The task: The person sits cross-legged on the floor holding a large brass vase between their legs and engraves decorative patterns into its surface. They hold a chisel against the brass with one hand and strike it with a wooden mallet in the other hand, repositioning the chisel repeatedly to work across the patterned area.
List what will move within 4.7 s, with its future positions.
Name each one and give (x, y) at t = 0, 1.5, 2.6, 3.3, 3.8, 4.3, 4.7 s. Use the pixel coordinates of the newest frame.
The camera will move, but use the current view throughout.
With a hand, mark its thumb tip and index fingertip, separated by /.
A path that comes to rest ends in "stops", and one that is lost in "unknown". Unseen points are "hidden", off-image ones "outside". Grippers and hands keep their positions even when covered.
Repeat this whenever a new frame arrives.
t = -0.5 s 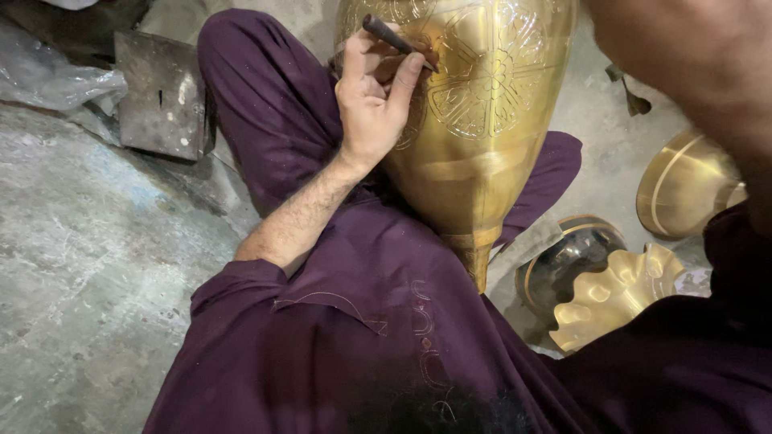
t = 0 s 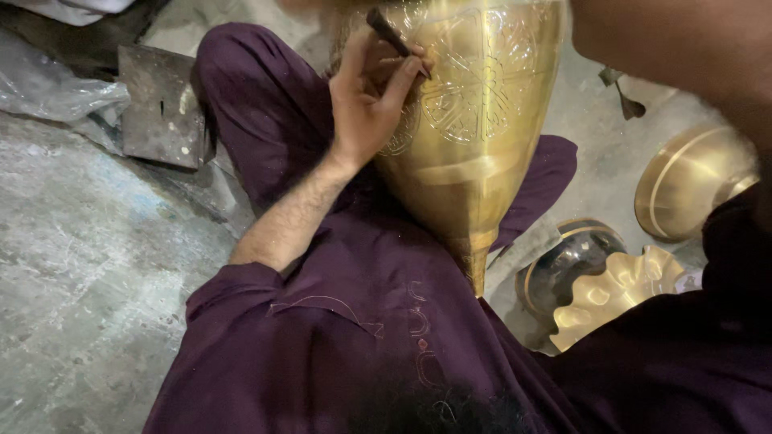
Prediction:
dark metal chisel: (397, 42) (472, 129) (511, 104) (566, 56) (543, 135) (544, 160) (527, 173)
wooden stick mallet: hidden (599, 217) (583, 164) (572, 139) (632, 258) (608, 247) (545, 223)
large engraved brass vase: (461, 115) (458, 139) (479, 125) (475, 115) (481, 135) (487, 139) (480, 137)
left hand: (416, 57)/(398, 19) (437, 123)/(478, 130) (471, 107)/(529, 97) (515, 82)/(575, 40) (503, 137)/(556, 137) (505, 159)/(552, 164) (495, 164)/(535, 178)
right hand: (621, 43)/(626, 15) (553, 185)/(581, 178) (569, 191)/(600, 179) (557, 187)/(583, 175) (521, 254)/(578, 234) (504, 265)/(567, 258) (480, 263)/(529, 254)

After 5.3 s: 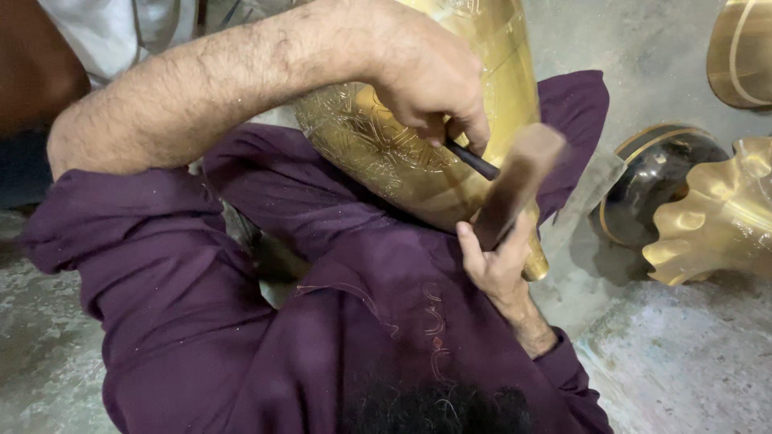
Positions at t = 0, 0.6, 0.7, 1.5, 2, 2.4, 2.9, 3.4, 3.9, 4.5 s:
dark metal chisel: (469, 158) (467, 156) (467, 155) (464, 138) (466, 120) (450, 90) (432, 19) outside (415, 13) (426, 37)
wooden stick mallet: (516, 187) (550, 198) (557, 202) (539, 158) (561, 142) (535, 86) (616, 2) outside (495, 3) (584, 19)
large engraved brass vase: (429, 118) (429, 116) (431, 115) (425, 114) (425, 112) (416, 112) (423, 83) (418, 69) (415, 74) (414, 77)
left hand: (431, 150)/(472, 158) (430, 151)/(466, 154) (431, 149)/(468, 153) (427, 140)/(469, 139) (428, 125)/(468, 115) (418, 108)/(458, 82) (407, 55)/(432, 4) (389, 27)/outside (394, 41)/outside (398, 65)/(432, 25)
right hand: (471, 230)/(507, 214) (471, 227)/(508, 207) (470, 225)/(508, 204) (479, 203)/(539, 179) (486, 193)/(527, 171) (502, 156)/(552, 118) (539, 111)/(574, 55) (553, 63)/outside (531, 73)/(580, 5) (517, 101)/(558, 56)

